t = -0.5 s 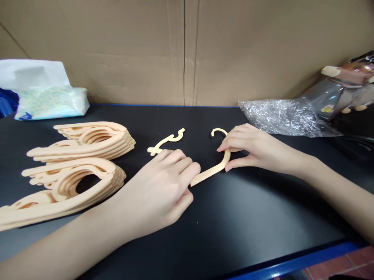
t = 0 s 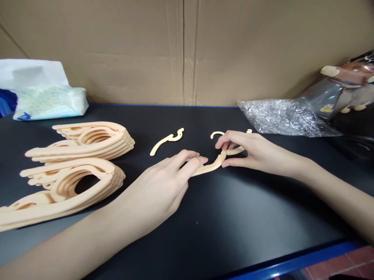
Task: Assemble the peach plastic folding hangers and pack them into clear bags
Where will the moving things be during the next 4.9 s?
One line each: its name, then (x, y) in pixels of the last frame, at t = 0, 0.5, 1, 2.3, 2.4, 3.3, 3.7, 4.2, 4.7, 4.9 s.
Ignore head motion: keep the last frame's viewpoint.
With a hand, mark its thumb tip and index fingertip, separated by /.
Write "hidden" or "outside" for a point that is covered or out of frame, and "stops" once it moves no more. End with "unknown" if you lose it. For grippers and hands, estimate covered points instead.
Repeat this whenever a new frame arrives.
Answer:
peach folding hanger: (223, 155) (218, 162) (209, 178) (196, 180) (197, 180) (166, 165) (157, 163) (154, 164) stops
peach hanger arm piece: (168, 139) (168, 139) (168, 139) (188, 130) (199, 129) (229, 162) (232, 170) (227, 172) stops
left hand: (182, 174)/(204, 165) (178, 175)/(200, 170) (169, 167)/(189, 171) (184, 190)/(210, 182) (185, 189)/(208, 182) (211, 191)/(204, 179) (195, 180)/(198, 184) (205, 178)/(200, 183) (202, 176)/(209, 172) (202, 178)/(211, 172)
right hand: (223, 165)/(219, 151) (221, 167)/(208, 163) (214, 189)/(206, 172) (200, 136)/(200, 137) (210, 134)/(210, 136) (224, 166)/(213, 158) (224, 186)/(210, 169) (224, 186)/(214, 175) (223, 186)/(217, 177) (224, 188)/(219, 180)

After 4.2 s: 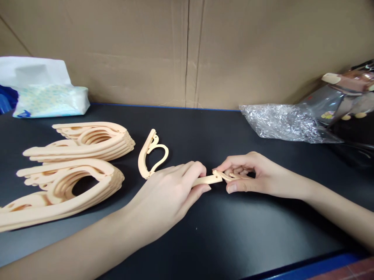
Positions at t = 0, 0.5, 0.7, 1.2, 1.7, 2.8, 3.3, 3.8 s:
peach folding hanger: (155, 167) (153, 168) (154, 168) (154, 170) (163, 167) (195, 174) (216, 172) (207, 171)
peach hanger arm piece: (229, 177) (227, 177) (227, 180) (232, 185) (234, 173) hidden hidden hidden
left hand: (206, 183)/(201, 187) (203, 181)/(210, 176) (203, 182)/(212, 176) (203, 186)/(214, 183) (206, 188)/(208, 186) (199, 182)/(207, 162) (196, 180)/(207, 163) (204, 188)/(202, 156)
right hand: (225, 191)/(215, 180) (225, 192)/(218, 182) (225, 194)/(221, 185) (225, 204)/(226, 192) (231, 178)/(226, 179) (233, 173)/(216, 165) (233, 155)/(225, 147) (224, 187)/(209, 159)

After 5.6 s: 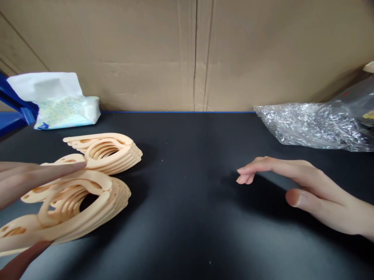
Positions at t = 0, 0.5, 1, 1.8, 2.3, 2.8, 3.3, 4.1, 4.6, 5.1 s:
clear plastic bag: (310, 125) (310, 125) (310, 125) (313, 103) (281, 177) (238, 168) (240, 167) (250, 199) (251, 233) (244, 210)
right hand: (286, 201)/(242, 174) (257, 201)/(237, 189) (250, 172)/(239, 163) (341, 109)/(330, 96) (243, 244)/(224, 221) (275, 145)/(263, 143) (263, 179)/(243, 170) (244, 208)/(221, 172) (240, 264)/(207, 207) (241, 261)/(210, 189)

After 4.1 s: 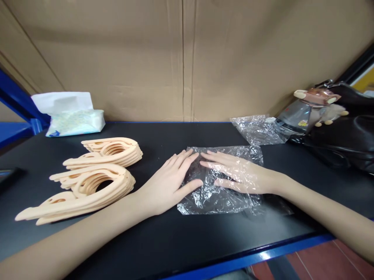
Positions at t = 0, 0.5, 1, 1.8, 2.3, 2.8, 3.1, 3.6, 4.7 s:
clear plastic bag: (222, 180) (221, 199) (218, 188) (225, 162) (225, 164) (222, 164) (219, 170) (217, 179) (211, 170)
left hand: (202, 183)/(198, 156) (185, 150)/(184, 155) (180, 150)/(177, 145) (193, 164)/(191, 157) (194, 163)/(192, 157) (191, 161)/(193, 157) (185, 153)/(185, 148) (185, 161)/(177, 141) (190, 162)/(183, 146)
right hand: (217, 185)/(202, 163) (214, 219)/(192, 184) (215, 219)/(194, 175) (214, 180)/(207, 147) (213, 185)/(206, 147) unknown

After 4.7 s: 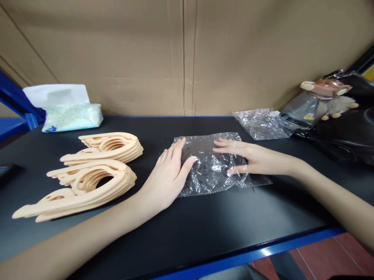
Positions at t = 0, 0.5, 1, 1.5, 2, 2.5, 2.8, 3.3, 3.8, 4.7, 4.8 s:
peach folding hanger: (85, 179) (85, 179) (85, 179) (95, 189) (172, 152) (196, 122) (196, 121) (194, 122) (218, 115) (222, 151) (224, 152)
clear plastic bag: (213, 165) (216, 167) (230, 191) (250, 226) (254, 214) (221, 181) (204, 179) (199, 174) (200, 173) (208, 175) (209, 175)
stack of peach folded hangers: (88, 187) (88, 187) (88, 187) (94, 197) (171, 158) (196, 126) (196, 125) (195, 129) stops
right hand: (229, 176)/(213, 151) (230, 133)/(225, 130) (116, 197)/(106, 178) (132, 185)/(133, 189) (193, 161)/(190, 158) (205, 138)/(204, 131) (200, 139)/(199, 123) (195, 136)/(187, 114) (214, 128)/(212, 106) (222, 167)/(216, 131) (229, 162)/(226, 126)

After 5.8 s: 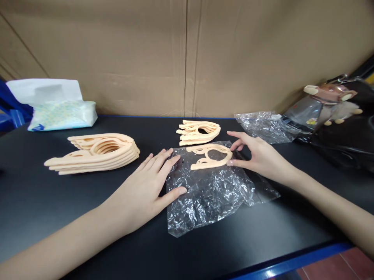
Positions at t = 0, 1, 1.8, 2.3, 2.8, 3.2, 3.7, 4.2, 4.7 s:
peach folding hanger: (210, 156) (189, 166) (186, 163) stops
peach folding hanger: (200, 127) (200, 127) (200, 127) (199, 129) (200, 128) (201, 123) (188, 144) (178, 156) (176, 160)
left hand: (186, 188)/(180, 158) (187, 195)/(187, 157) (178, 178)/(184, 158) (179, 176)/(183, 156) (179, 175)/(182, 155) (179, 174)/(181, 152) (179, 162)/(177, 145) (186, 172)/(186, 167) (186, 172)/(183, 182)
right hand: (227, 163)/(226, 134) (224, 174)/(215, 139) (204, 145)/(195, 111) (204, 133)/(195, 109) (208, 130)/(206, 126) (210, 119)/(207, 119) (196, 133)/(195, 124) (190, 144)/(188, 142) (183, 183)/(171, 139)

